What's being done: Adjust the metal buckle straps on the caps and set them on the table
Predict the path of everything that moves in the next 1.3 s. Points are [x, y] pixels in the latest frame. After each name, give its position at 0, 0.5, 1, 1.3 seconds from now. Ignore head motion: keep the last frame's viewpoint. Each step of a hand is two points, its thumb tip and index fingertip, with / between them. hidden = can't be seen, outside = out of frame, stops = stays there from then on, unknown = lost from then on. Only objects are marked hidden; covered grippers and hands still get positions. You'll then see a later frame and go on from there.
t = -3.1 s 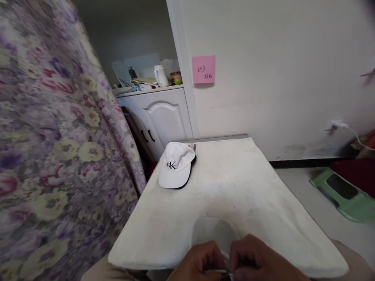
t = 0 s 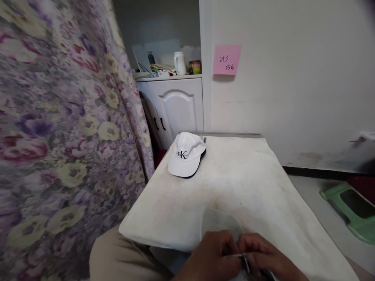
left hand: [242, 267]/[236, 264] [249, 270]/[240, 267] stops

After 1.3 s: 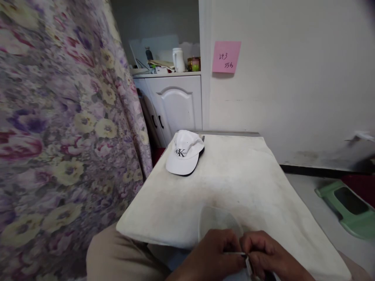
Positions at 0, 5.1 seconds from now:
left hand: [247, 267]/[239, 263] [231, 254]/[233, 270]

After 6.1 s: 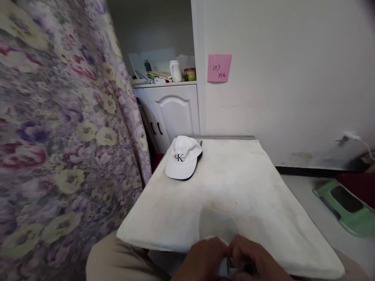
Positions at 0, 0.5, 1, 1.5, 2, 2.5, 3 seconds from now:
right hand: [239, 280]/[241, 268] [232, 259]/[243, 262] [236, 265]/[240, 262] [230, 258]/[236, 264] [231, 260]/[233, 254] [231, 257]/[236, 255] [233, 257]/[237, 253]

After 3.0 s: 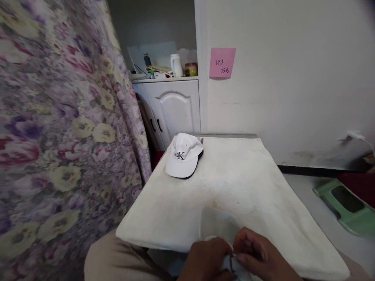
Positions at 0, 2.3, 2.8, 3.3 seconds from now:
light blue baseball cap: [225, 246] [223, 242] [229, 221] [234, 203]
left hand: [228, 280]/[231, 260] [232, 257]/[225, 269] unknown
right hand: [235, 261]/[239, 256] [257, 263]/[259, 261] unknown

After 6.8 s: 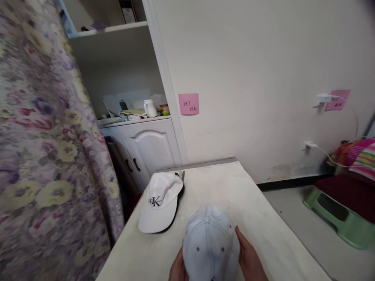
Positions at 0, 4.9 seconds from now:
light blue baseball cap: [210, 245] [232, 179]
left hand: [190, 243]/[197, 237] [189, 248]/[187, 245]
right hand: [237, 226]/[227, 226] [229, 217]/[228, 220]

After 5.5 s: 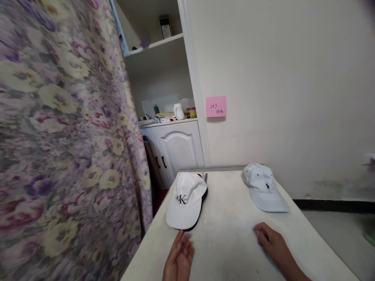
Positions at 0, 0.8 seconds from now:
white CK baseball cap: [186, 199] [186, 191]
left hand: [183, 243]/[181, 231] [178, 217]/[176, 211]

